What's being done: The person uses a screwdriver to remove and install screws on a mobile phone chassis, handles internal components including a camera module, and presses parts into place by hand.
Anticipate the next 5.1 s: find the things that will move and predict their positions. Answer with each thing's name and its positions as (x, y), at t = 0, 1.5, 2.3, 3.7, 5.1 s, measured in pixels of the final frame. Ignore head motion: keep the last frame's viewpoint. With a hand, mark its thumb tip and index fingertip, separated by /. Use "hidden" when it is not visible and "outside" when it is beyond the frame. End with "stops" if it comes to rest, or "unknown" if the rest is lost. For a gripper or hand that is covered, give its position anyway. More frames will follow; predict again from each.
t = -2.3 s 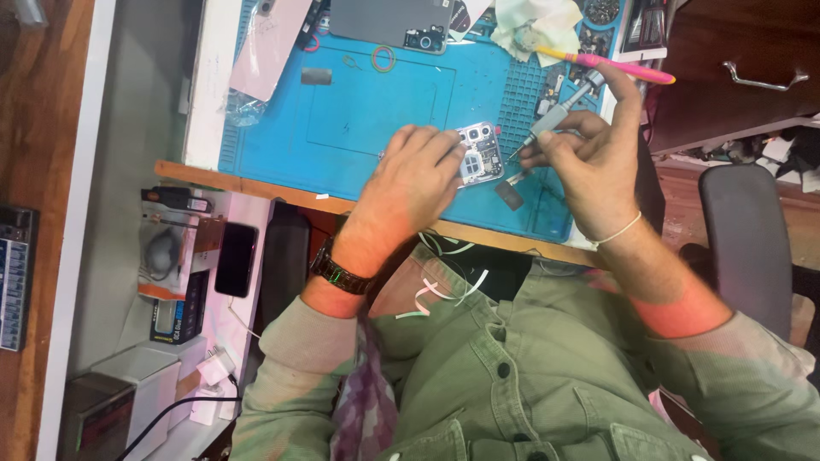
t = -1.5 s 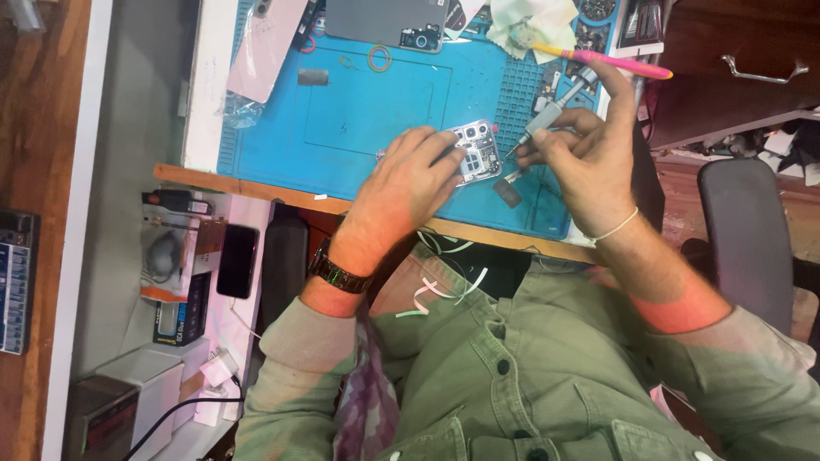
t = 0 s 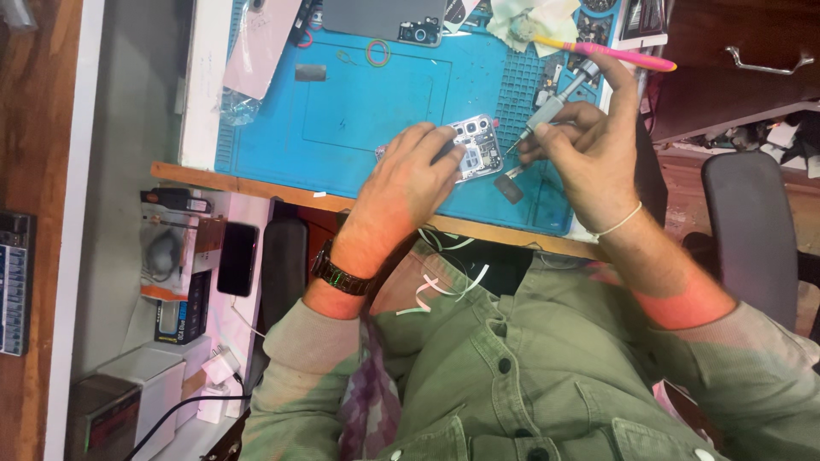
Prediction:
black charging coil cover with metal plate: (460, 159) (461, 157) (438, 151) (433, 155) (435, 156)
left hand: (455, 177)/(462, 149) (468, 165)/(468, 153) (468, 181)/(481, 162) (493, 195)/(484, 167) (494, 204)/(481, 169)

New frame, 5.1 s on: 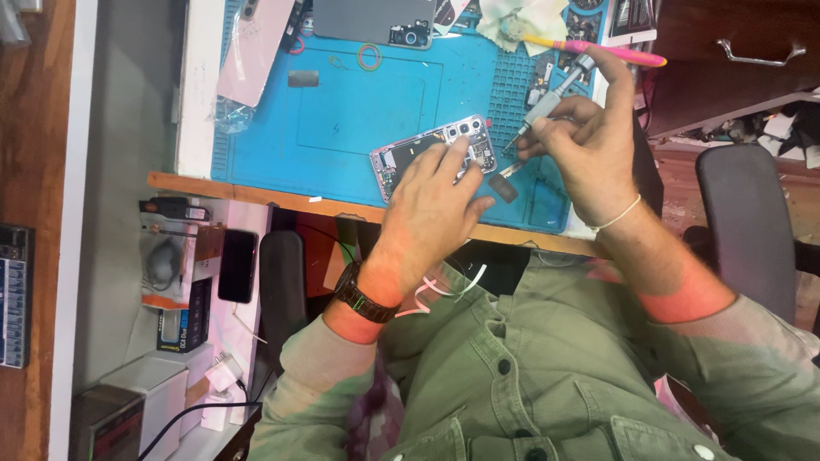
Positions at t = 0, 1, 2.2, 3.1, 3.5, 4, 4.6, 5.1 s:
left hand: (488, 203)/(475, 168) (488, 197)/(476, 161) (439, 172)/(448, 131) (443, 179)/(448, 143) (457, 187)/(457, 146) (469, 177)/(462, 138) (450, 170)/(459, 142) (459, 177)/(456, 131)
right hand: (542, 125)/(592, 56) (542, 126)/(589, 50) (551, 120)/(591, 52) (549, 122)/(587, 54) (544, 123)/(582, 53) (539, 113)/(574, 52) stops

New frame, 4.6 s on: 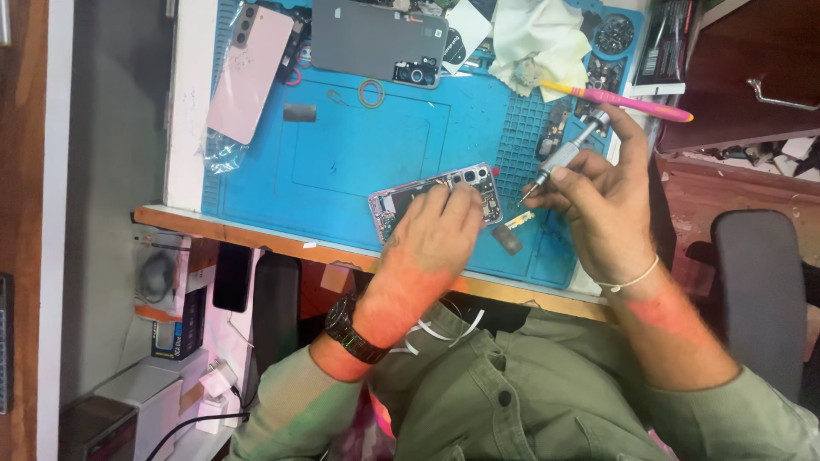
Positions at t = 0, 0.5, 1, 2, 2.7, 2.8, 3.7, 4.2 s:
black charging coil cover with metal plate: (434, 202) (445, 202) stops
left hand: (460, 224)/(471, 196) (470, 233)/(469, 188) (448, 242)/(444, 184) (458, 226)/(467, 192) (455, 227)/(464, 190) (458, 227)/(465, 191) (453, 240)/(435, 177) (444, 241)/(421, 177)
right hand: (560, 173)/(603, 107) (561, 176)/(604, 108) (564, 178)/(605, 109) (554, 177)/(603, 110) (543, 179)/(599, 112) (542, 178)/(599, 111) (541, 162)/(549, 141) (557, 173)/(558, 153)

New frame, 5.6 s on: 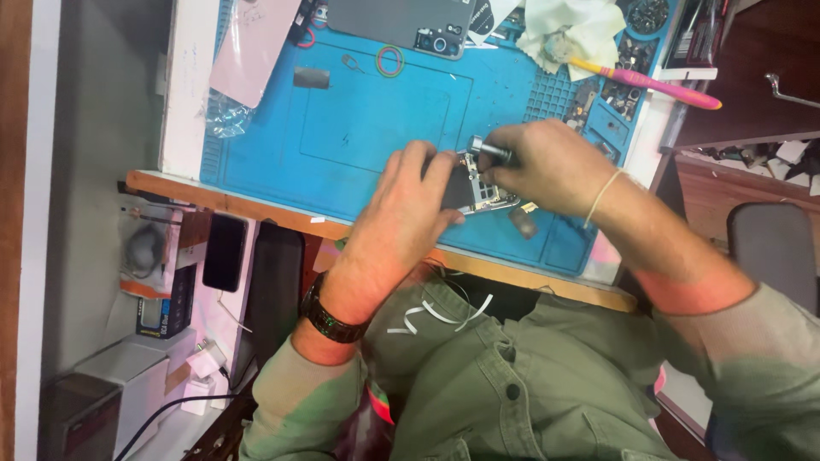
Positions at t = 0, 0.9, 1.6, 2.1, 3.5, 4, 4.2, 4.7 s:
silver precision screwdriver: (496, 154) (525, 212) (495, 233) (490, 234) (494, 233) (509, 212) (531, 191) (534, 182)
left hand: (457, 221)/(455, 157) (459, 215)/(462, 173) (463, 218)/(461, 167) (465, 215)/(464, 165) (470, 215)/(471, 163) (469, 223)/(467, 161) (469, 212)/(471, 157) (465, 213)/(473, 157)
right hand: (489, 175)/(490, 166) (512, 223)/(501, 192) (486, 221)/(489, 193) (481, 221)/(489, 192) (488, 221)/(491, 189) (505, 223)/(500, 186) (521, 194)/(521, 173) (523, 189)/(526, 173)

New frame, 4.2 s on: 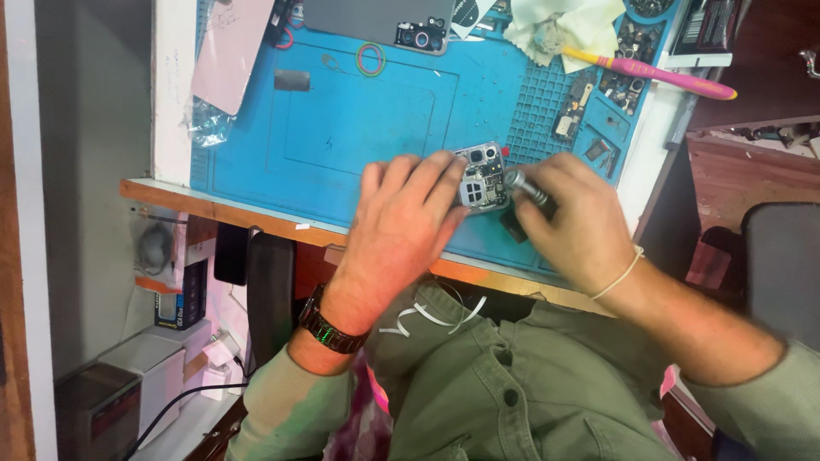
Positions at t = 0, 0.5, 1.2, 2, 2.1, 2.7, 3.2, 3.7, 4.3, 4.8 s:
silver precision screwdriver: (530, 192) (534, 181) (645, 247) (729, 354) (731, 354) (707, 311) (692, 370) (667, 401) (658, 406) (650, 410)
black charging coil cover with metal plate: (461, 195) (460, 192) (527, 285) (592, 348) (594, 349) (576, 339) (581, 319) (556, 324) (580, 307) (585, 307)
left hand: (463, 215)/(462, 159) (458, 217)/(464, 159) (563, 320)/(505, 235) (631, 399)/(594, 312) (631, 401)/(594, 315) (615, 396)/(588, 325) (588, 360)/(602, 338) (597, 354)/(618, 342) (595, 347)/(599, 324) (601, 355)/(601, 328)
right hand: (519, 196)/(519, 172) (522, 189)/(526, 172) (597, 281)/(573, 255) (631, 352)/(640, 325) (633, 352)/(641, 322) (635, 326)/(621, 265) (626, 311)/(647, 303) (621, 331)/(639, 316) (620, 327)/(634, 316) (625, 326)/(631, 319)

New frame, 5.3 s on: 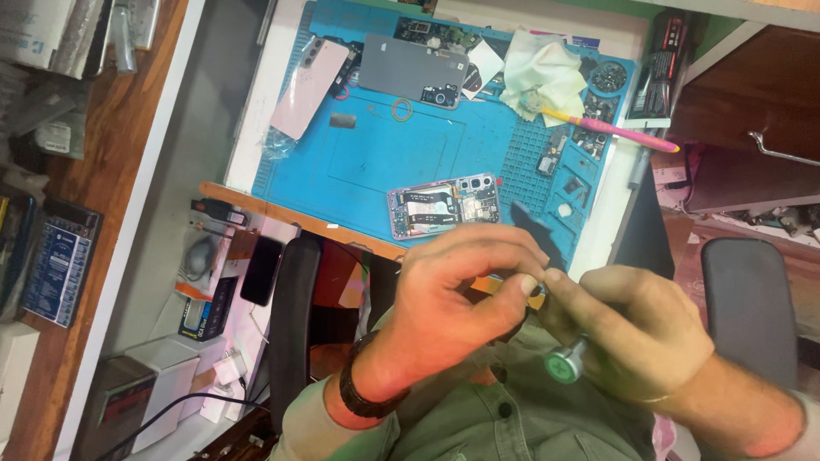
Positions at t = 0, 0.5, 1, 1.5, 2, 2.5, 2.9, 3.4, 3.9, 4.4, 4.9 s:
silver precision screwdriver: (571, 357) (591, 322) (581, 316) (582, 298) (571, 280) (566, 272) (557, 236) (647, 180) (619, 188) (528, 244) (490, 252)
black charging coil cover with metal plate: (524, 261) (505, 304) (500, 307) (501, 294) (494, 290) (485, 282) (489, 256) (461, 219) stops
left hand: (522, 284)/(531, 269) (520, 280)/(519, 273) (512, 274)/(520, 270) (501, 272)/(512, 258) (509, 272)/(506, 256) (506, 266)/(501, 253) (496, 273)/(479, 226) (460, 243)/(459, 211) (463, 241)/(466, 217) (458, 240)/(471, 213) (456, 234)/(469, 207)
right hand: (568, 311)/(552, 277) (545, 291)/(547, 272) (538, 292)/(539, 271) (538, 285)/(541, 269) (531, 283)/(529, 269) (521, 278)/(524, 274) (518, 248)/(520, 245) (624, 181)/(618, 171) (593, 197)/(586, 189) (525, 247)/(510, 219) (489, 255)/(486, 218)

